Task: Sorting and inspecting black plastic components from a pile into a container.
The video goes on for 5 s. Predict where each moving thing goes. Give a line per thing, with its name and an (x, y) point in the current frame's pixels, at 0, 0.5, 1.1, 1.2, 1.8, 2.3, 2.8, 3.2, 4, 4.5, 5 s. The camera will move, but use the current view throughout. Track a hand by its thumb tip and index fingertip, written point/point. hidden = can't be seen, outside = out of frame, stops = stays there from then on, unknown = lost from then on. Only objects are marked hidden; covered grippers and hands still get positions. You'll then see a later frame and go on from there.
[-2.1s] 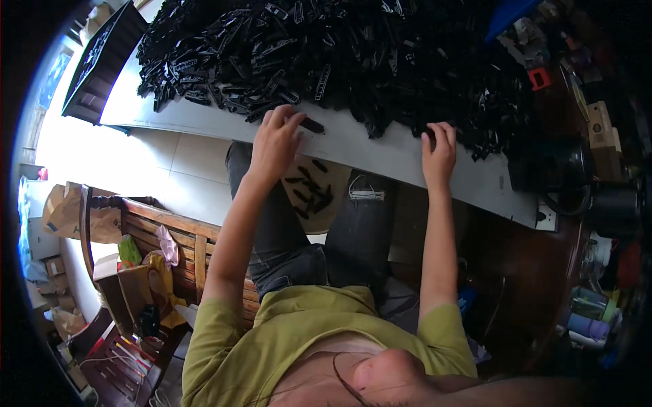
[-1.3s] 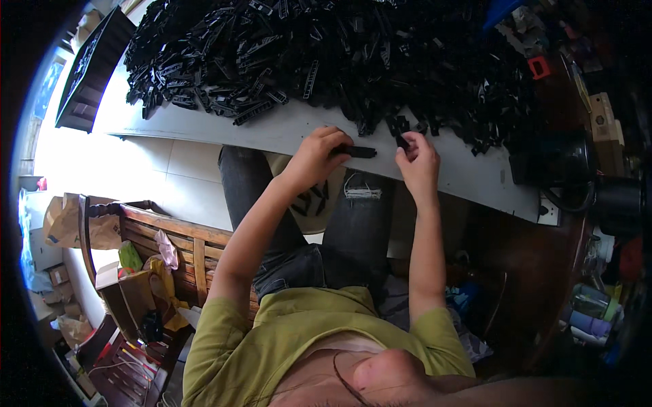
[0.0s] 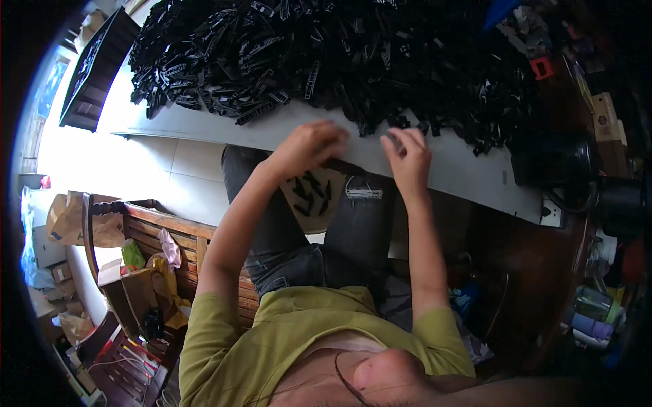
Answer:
long black plastic clip: hidden (340, 108) (345, 157) (347, 157) (349, 159) hidden hidden hidden hidden hidden hidden
small black plastic piece: (395, 142) (404, 138) (383, 168) (376, 167) hidden hidden hidden hidden hidden hidden hidden
long black plastic clip: hidden hidden hidden hidden (346, 99) (345, 144) (345, 156) (331, 160) hidden hidden hidden
small black plastic piece: hidden hidden (409, 121) (409, 121) (409, 119) (370, 169) (372, 166) hidden hidden hidden hidden
long black plastic clip: hidden hidden hidden hidden hidden hidden hidden hidden (368, 146) (360, 155) (363, 162)
small black plastic piece: hidden hidden hidden hidden hidden (426, 130) (426, 130) (430, 130) (418, 141) (394, 169) (394, 177)
left hand: (335, 152)/(344, 137) (342, 121)/(345, 102) (335, 163)/(337, 148) (337, 163)/(341, 148) (344, 119)/(354, 104) (334, 155)/(343, 143) (332, 161)/(338, 148) (337, 167)/(346, 154) (365, 156)/(370, 141) (348, 159)/(354, 145) (348, 164)/(357, 151)
right hand: (374, 147)/(381, 137) (392, 140)/(398, 129) (369, 169)/(374, 157) (358, 167)/(365, 155) (400, 127)/(409, 114) (362, 171)/(366, 156) (359, 167)/(361, 151) (418, 130)/(431, 126) (416, 145)/(426, 138) (383, 168)/(386, 155) (376, 174)/(383, 162)

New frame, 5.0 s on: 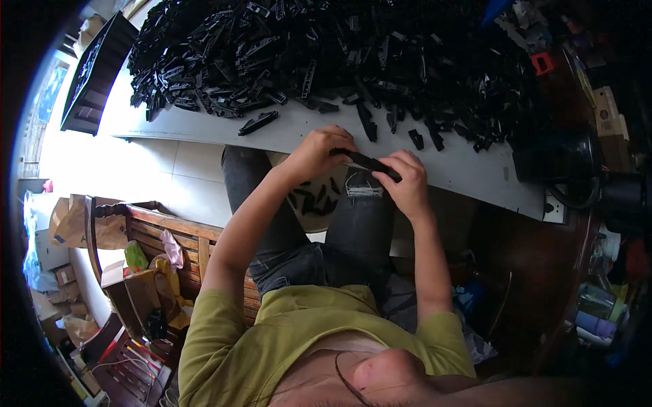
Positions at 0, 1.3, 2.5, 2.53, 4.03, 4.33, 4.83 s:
long black plastic clip: (367, 121) (370, 155) hidden hidden hidden hidden hidden
small black plastic piece: (416, 139) (402, 168) hidden hidden hidden hidden hidden
long black plastic clip: hidden hidden hidden hidden (373, 133) (357, 149) (360, 159)
small black plastic piece: hidden hidden hidden hidden (432, 143) (393, 161) hidden
left hand: (346, 162)/(356, 149) (351, 160)/(358, 147) (354, 145)/(359, 130) (353, 145)/(358, 130) (375, 140)/(378, 125) (351, 153)/(356, 139) (362, 146)/(369, 129)
right hand: (375, 172)/(382, 159) (385, 168)/(391, 154) (389, 159)/(398, 147) (381, 164)/(389, 151) (434, 146)/(432, 134) (379, 159)/(384, 144) (402, 129)/(402, 118)

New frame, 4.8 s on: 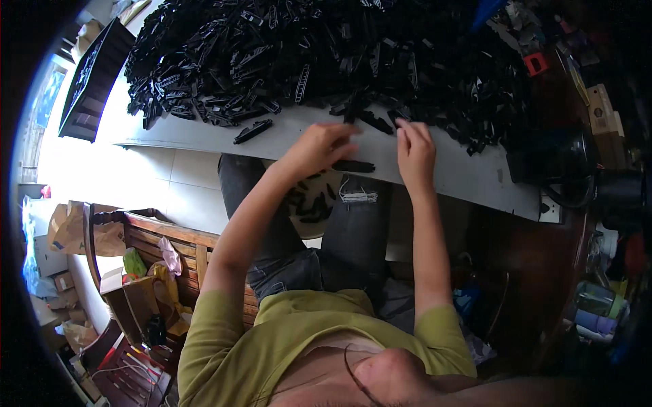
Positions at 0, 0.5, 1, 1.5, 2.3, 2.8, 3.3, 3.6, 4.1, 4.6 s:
small black plastic piece: (396, 118) (401, 136) (379, 165) (378, 164) hidden hidden hidden hidden hidden hidden
long black plastic clip: hidden (345, 126) (345, 126) (345, 126) (345, 126) (351, 135) (357, 155) (353, 154) (313, 175) hidden
small black plastic piece: hidden hidden hidden hidden hidden (463, 160) (392, 170) (383, 165) hidden hidden
long black plastic clip: hidden (345, 110) (345, 110) (345, 110) (345, 110) (345, 110) (345, 110) (345, 110) (345, 110) (351, 122)
left hand: (354, 153)/(361, 136) (346, 155)/(350, 139) (344, 158)/(347, 144) (343, 160)/(349, 147) (344, 165)/(350, 150) (337, 138)/(339, 123) (347, 160)/(352, 146) (342, 157)/(347, 144) (318, 170)/(320, 160) (338, 135)/(342, 118)
right hand: (393, 135)/(393, 124) (398, 134)/(399, 121) (363, 164)/(367, 143) (364, 166)/(369, 150) (359, 166)/(363, 148) (454, 157)/(460, 154) (378, 169)/(381, 153) (372, 167)/(375, 153) (428, 140)/(432, 127) (451, 138)/(455, 127)

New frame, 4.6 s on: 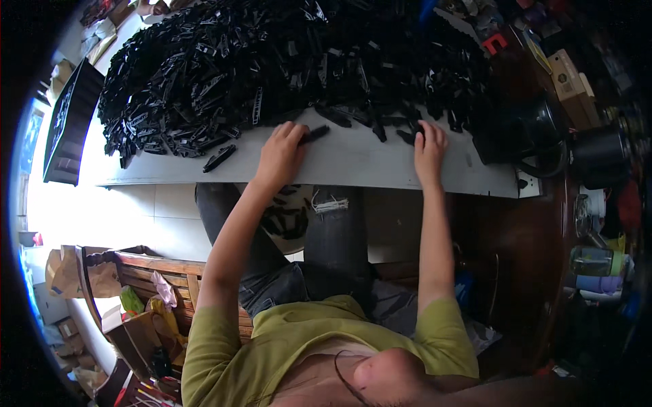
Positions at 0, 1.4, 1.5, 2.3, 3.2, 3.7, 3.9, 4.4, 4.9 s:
long black plastic clip: (313, 134) (324, 171) (323, 171) (325, 176) hidden hidden hidden hidden hidden
small black plastic piece: hidden (372, 159) (371, 158) (360, 185) hidden hidden hidden hidden hidden
long black plastic clip: hidden (330, 143) (330, 143) (330, 143) (328, 175) (326, 175) (326, 173) (320, 173) (300, 196)
left hand: (303, 148)/(305, 132) (315, 177)/(318, 163) (315, 177)/(318, 164) (316, 183)/(320, 169) (318, 175)/(321, 163) (318, 178)/(321, 165) (320, 176)/(322, 164) (316, 178)/(319, 165) (301, 198)/(301, 184)
right hand: (416, 134)/(419, 123) (367, 165)/(372, 156) (365, 166)/(370, 155) (342, 188)/(347, 172) (347, 183)/(351, 170) (346, 185)/(349, 168) (348, 182)/(349, 166) (332, 177)/(331, 161) (372, 149)/(375, 140)

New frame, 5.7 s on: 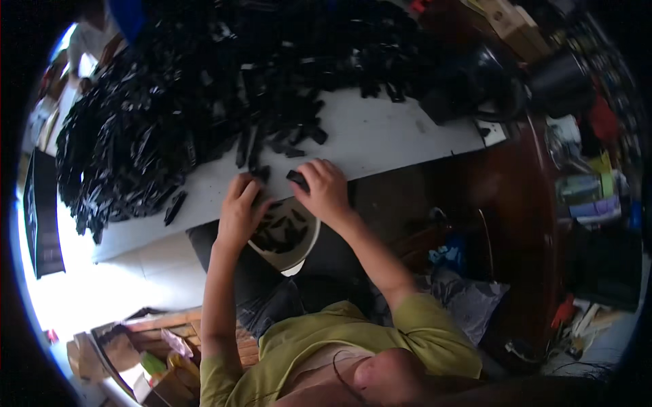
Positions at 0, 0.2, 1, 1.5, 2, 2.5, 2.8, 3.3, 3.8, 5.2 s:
black smartphone: (444, 104) (444, 104) (444, 104) (451, 102) (441, 117) (202, 300) (194, 318) (183, 319) (209, 310) (236, 336)
long black plastic clip: (259, 181) (265, 174) (283, 191) hidden hidden hidden hidden hidden hidden hidden
small black plastic piece: (297, 180) (304, 179) (309, 194) hidden hidden hidden hidden hidden hidden hidden
left hand: (258, 199)/(261, 187) (262, 196)/(271, 177) (279, 197)/(280, 183) (294, 327)/(308, 304) (254, 377)/(273, 362) (202, 287)/(230, 259) (187, 311)/(202, 285) (173, 326)/(185, 284) (197, 306)/(214, 289) outside
right hand: (295, 182)/(301, 172) (301, 181)/(308, 171) (295, 202)/(296, 185) (455, 118)/(464, 118) (441, 140)/(443, 132) (273, 279)/(259, 265) (280, 282)/(268, 276) (291, 281)/(281, 273) (297, 272)/(285, 267) (297, 261)/(284, 253)

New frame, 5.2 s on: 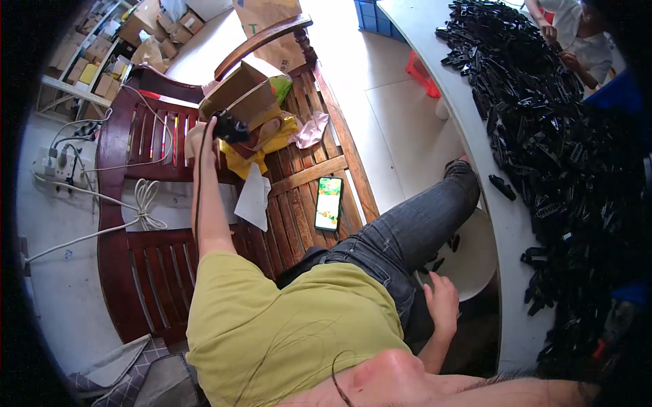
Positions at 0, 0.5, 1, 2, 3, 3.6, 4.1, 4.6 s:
open cardboard box: (242, 97) (242, 97) (242, 97) (239, 118) (264, 183) (287, 170) stops
black device with cable: (230, 128) (194, 88) (206, 68) (224, 134) hidden hidden hidden hidden
long black plastic clip: hidden hidden hidden hidden hidden (536, 252) (536, 246) (508, 269)
small black plastic piece: hidden hidden hidden hidden hidden (528, 305) (527, 313) (509, 286)
left hand: (215, 119)/(208, 124) (196, 88)/(184, 75) (210, 76)/(211, 62) (239, 142)/(229, 147) (264, 181)/(260, 169) (491, 256)/(499, 255) (527, 244)/(532, 238) (496, 256)/(507, 256)
right hand: (426, 286)/(433, 273) (432, 286)/(438, 272) (430, 285)/(436, 272) (428, 280)/(435, 269) (428, 277)/(434, 266) (525, 303)/(537, 305) (527, 307)/(534, 308) (506, 284)/(521, 282)

